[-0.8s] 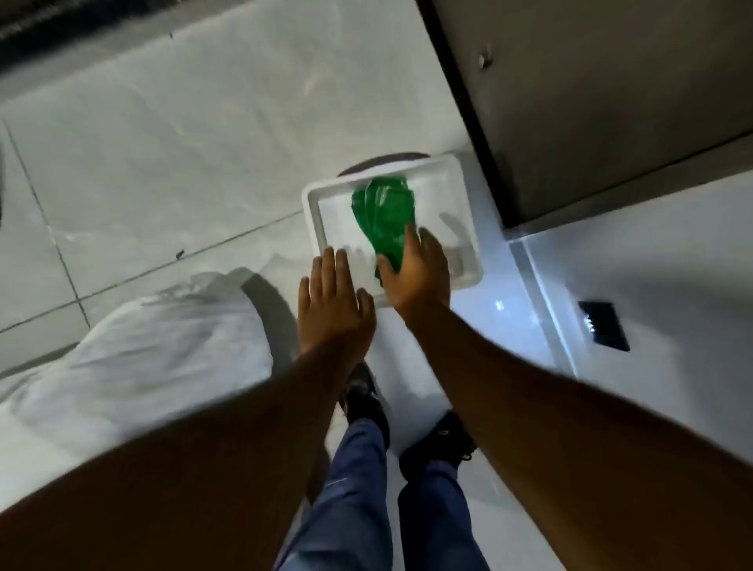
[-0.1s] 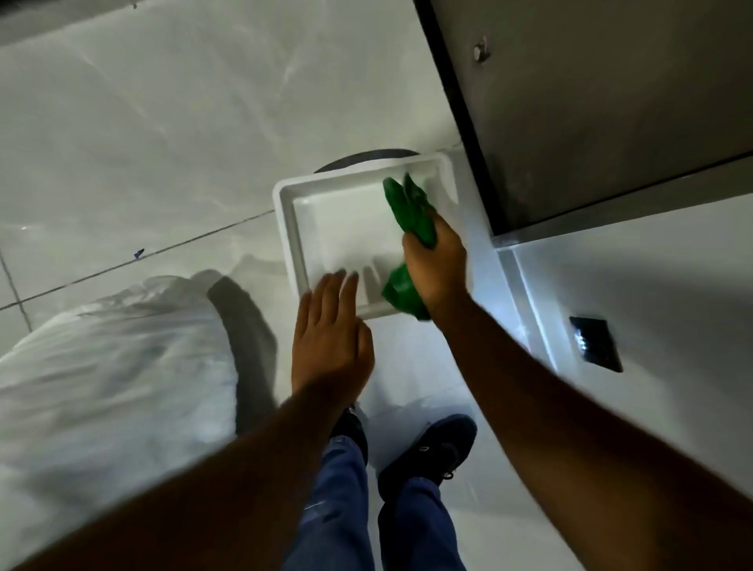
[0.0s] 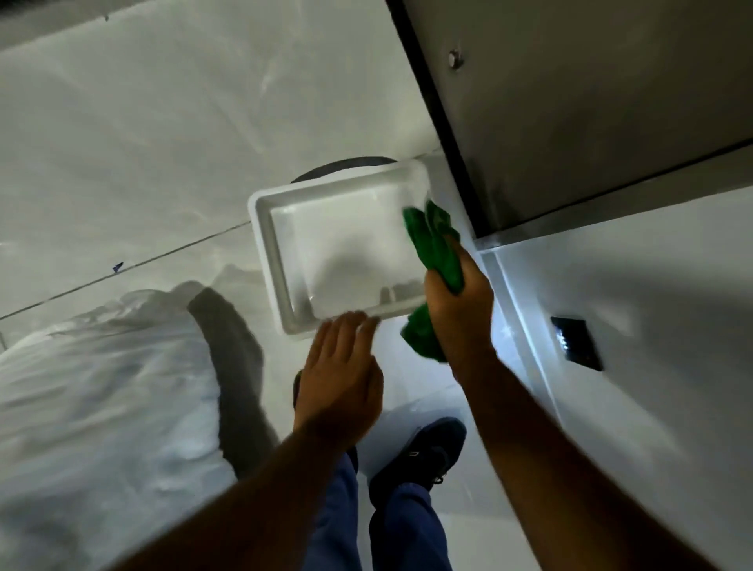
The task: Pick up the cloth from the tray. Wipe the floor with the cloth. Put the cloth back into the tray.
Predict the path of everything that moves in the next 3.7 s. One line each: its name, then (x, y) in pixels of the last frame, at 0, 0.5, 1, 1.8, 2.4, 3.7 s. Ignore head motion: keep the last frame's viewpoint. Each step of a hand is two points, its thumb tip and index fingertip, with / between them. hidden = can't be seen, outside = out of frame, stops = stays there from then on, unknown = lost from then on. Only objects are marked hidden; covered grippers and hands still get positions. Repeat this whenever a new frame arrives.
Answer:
green cloth: (432, 273) (484, 313) (496, 337) (486, 327) (523, 401) (479, 338)
left hand: (370, 360)/(373, 316) (432, 387)/(433, 364) (415, 390)/(415, 376) (419, 394)/(415, 373) (424, 402)/(423, 376) (410, 409)/(418, 360)
right hand: (433, 274)/(437, 251) (485, 338)/(490, 310) (499, 354)/(508, 331) (485, 354)/(492, 325) (518, 420)/(527, 414) (457, 368)/(487, 326)

